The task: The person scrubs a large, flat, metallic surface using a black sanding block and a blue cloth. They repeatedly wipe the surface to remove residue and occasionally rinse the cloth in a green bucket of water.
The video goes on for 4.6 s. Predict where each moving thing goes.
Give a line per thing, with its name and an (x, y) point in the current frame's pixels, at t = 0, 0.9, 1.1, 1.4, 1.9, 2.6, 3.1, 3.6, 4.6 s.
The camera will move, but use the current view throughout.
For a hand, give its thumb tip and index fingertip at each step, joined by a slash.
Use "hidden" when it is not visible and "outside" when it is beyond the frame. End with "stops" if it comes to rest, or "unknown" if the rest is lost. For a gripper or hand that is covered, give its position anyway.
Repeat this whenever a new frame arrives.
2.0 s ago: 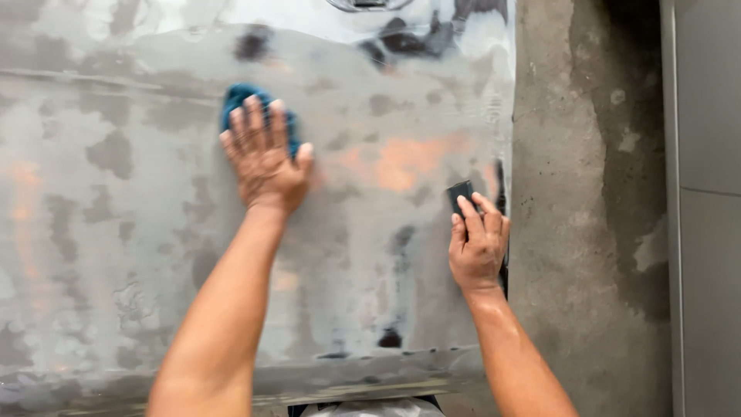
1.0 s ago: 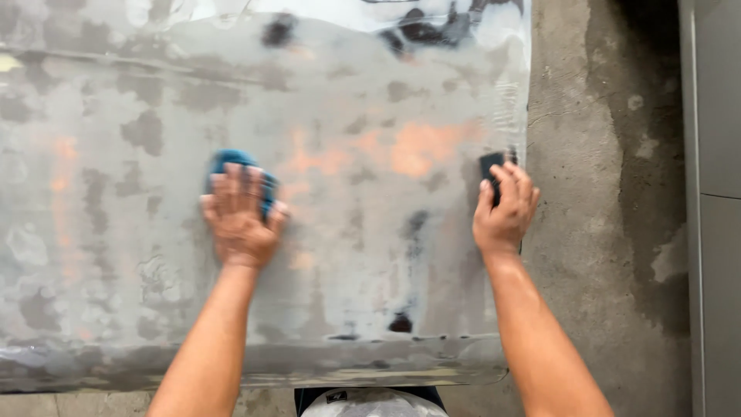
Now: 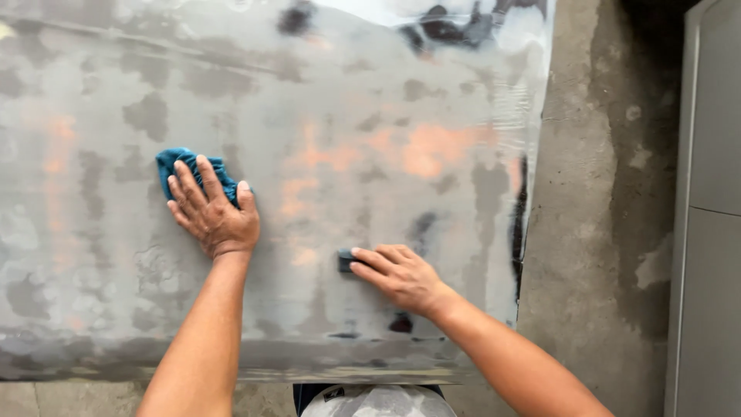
blue cloth: (195, 176) (202, 176) (202, 174) (198, 178) (200, 182) (395, 216) (518, 225) (285, 247) (364, 299)
black sanding block: (354, 262) (500, 147) (349, 281) (514, 181) (359, 331) (525, 253) (566, 264) (492, 258) (272, 334)
left hand: (245, 187)/(200, 159) (248, 187)/(206, 160) (248, 185)/(205, 158) (245, 187)/(203, 160) (250, 193)/(208, 166) (410, 258)/(419, 217) (522, 279)/(544, 237) (326, 272)/(302, 234) (262, 343)/(269, 322)
right hand: (379, 277)/(356, 265) (490, 157)/(501, 144) (375, 291)/(353, 277) (508, 193)/(515, 180) (380, 344)/(362, 332) (518, 257)/(532, 245) (559, 270)/(573, 261) (488, 266)/(496, 252) (288, 332)/(285, 317)

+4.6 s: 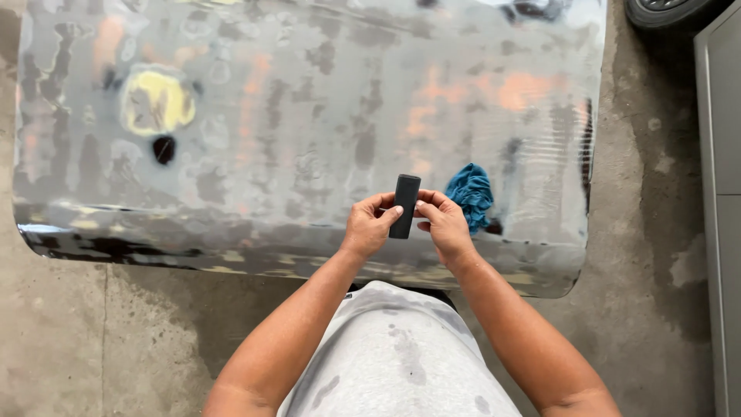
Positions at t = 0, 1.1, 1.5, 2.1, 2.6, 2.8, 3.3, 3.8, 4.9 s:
blue cloth: (470, 195) (470, 195) (470, 195) (281, 167) (425, 122) (436, 91) (444, 75) stops
black sanding block: (404, 206) (380, 223) (363, 231) (230, 213) (313, 159) (366, 165) (389, 142) (391, 114) (378, 48)
left hand: (400, 209)/(401, 198) (367, 216)/(376, 214) (358, 228)/(361, 224) (231, 217)/(228, 213) (313, 174)/(314, 159) (353, 181)/(364, 168) (380, 154)/(385, 150) (376, 125)/(383, 118) (366, 63)/(376, 54)
right hand: (420, 203)/(414, 195) (390, 209)/(391, 195) (400, 214)/(420, 187) (251, 189)/(257, 153) (416, 126)/(431, 107) (417, 90)/(446, 71) (420, 72)/(451, 55) (418, 75)/(446, 57) (425, 74)/(452, 58)

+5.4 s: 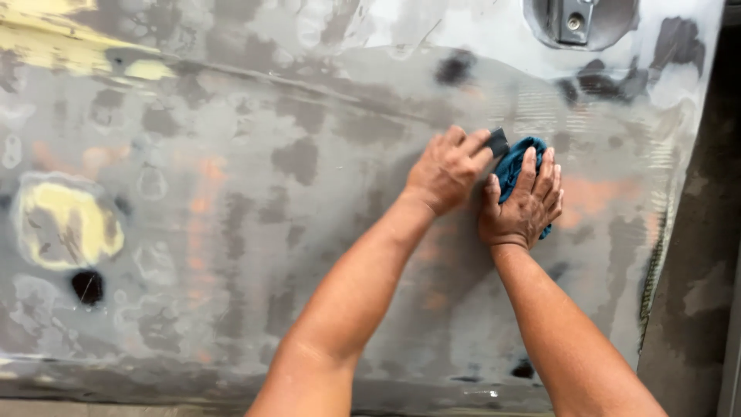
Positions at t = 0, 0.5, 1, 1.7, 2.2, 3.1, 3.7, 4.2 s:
blue cloth: (521, 178) (529, 184) (530, 174) (526, 179) (249, 109) (458, 204) (461, 199) (467, 199)
black sanding block: (490, 147) (509, 156) (494, 131) (305, 212) (285, 225) (385, 253) (293, 140) (264, 119)
left hand: (476, 164)/(479, 151) (488, 164)/(496, 146) (474, 156)/(487, 144) (311, 230)/(307, 213) (291, 246)/(286, 231) (365, 269)/(377, 260) (323, 166)/(319, 149) (285, 138)/(275, 124)
right hand: (490, 173)/(535, 145) (494, 176)/(537, 149) (499, 177)/(541, 148) (495, 172)/(539, 142) (231, 131)/(225, 82) (424, 207)/(452, 171) (427, 206)/(457, 172) (431, 205)/(463, 170)

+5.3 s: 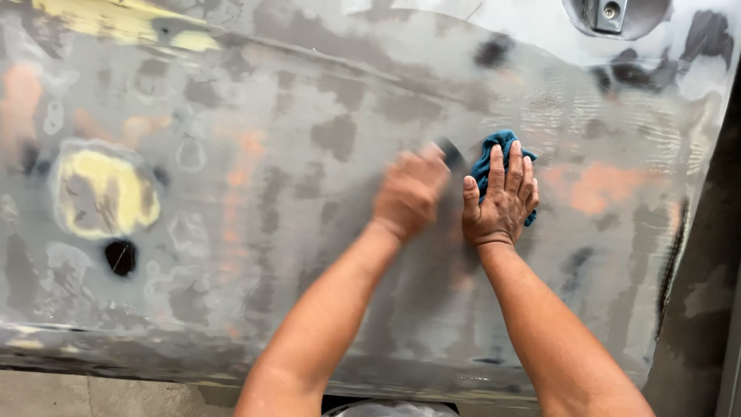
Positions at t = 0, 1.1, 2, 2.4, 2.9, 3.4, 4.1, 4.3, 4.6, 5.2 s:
blue cloth: (502, 173) (504, 170) (497, 166) (496, 162) (269, 266) (562, 306) (472, 252) stops
black sanding block: (445, 158) (438, 275) (272, 185) (278, 276) (254, 347) (325, 339) (406, 355) (282, 297) (396, 319) (370, 320)
left hand: (428, 183)/(433, 160) (422, 296)/(430, 286) (302, 205)/(296, 190) (287, 294)/(282, 279) (261, 364)/(253, 349) (322, 363)/(325, 346) (387, 372)/(397, 354) (284, 314)/(283, 301) (385, 345)/(394, 327) (362, 346)/(370, 327)
right hand: (469, 176)/(498, 146) (463, 173)/(494, 142) (460, 172)/(492, 140) (454, 168)/(487, 133) (259, 304)/(237, 275) (526, 302)/(571, 293) (438, 271)/(456, 232) stops

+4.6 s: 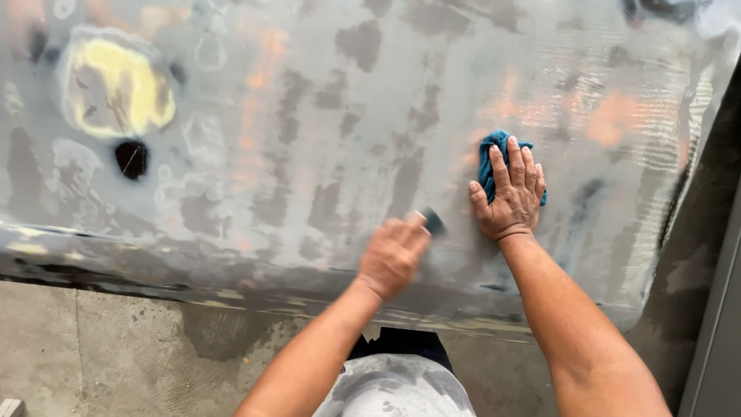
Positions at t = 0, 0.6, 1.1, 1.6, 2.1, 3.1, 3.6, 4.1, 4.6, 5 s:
blue cloth: (507, 168) (506, 166) (505, 166) (509, 170) (508, 173) (498, 171) (313, 22) (406, 225) (425, 144) (438, 229)
black sanding block: (426, 225) (399, 226) (442, 205) (361, 137) (311, 102) (301, 171) (226, 174) (238, 184) (251, 205) (255, 202)
left hand: (413, 249)/(424, 233) (390, 250)/(399, 233) (425, 226)/(433, 209) (364, 160)/(364, 142) (324, 123)/(317, 109) (306, 187)/(303, 173) (236, 186)/(222, 172) (256, 197)/(243, 182) (262, 218)/(252, 202) (265, 214)/(257, 197)
right hand: (473, 184)/(494, 148) (473, 183)/(493, 147) (474, 181)/(493, 146) (473, 187)/(493, 151) (477, 187)/(496, 153) (463, 188)/(481, 151) (278, 55)/(278, 4) (392, 252)/(382, 221) (381, 164)/(411, 122) (414, 246)/(425, 211)

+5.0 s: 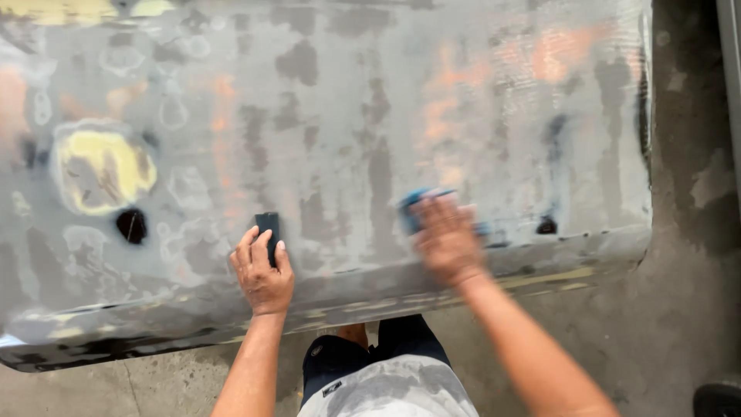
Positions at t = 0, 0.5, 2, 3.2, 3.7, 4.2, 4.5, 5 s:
blue cloth: (438, 215) (465, 128) (472, 123) (476, 87) (477, 85) (475, 88) (463, 91) (305, 123)
black sanding block: (267, 235) (421, 219) (307, 95) (373, 48) outside (246, 8) (360, 144) (282, 215)
left hand: (279, 244)/(268, 231) (402, 241)/(415, 227) (336, 114)/(334, 98) (369, 72)/(370, 54) (362, 19)/(356, 2) (274, 27)/(263, 11) (362, 172)/(370, 152) (292, 229)/(285, 211)
right hand: (421, 237)/(422, 202) (433, 151)/(445, 113) (442, 138)/(462, 103) (442, 95)/(468, 62) (445, 94)/(472, 63) (440, 96)/(467, 64) (430, 103)/(456, 67) (291, 160)/(280, 122)

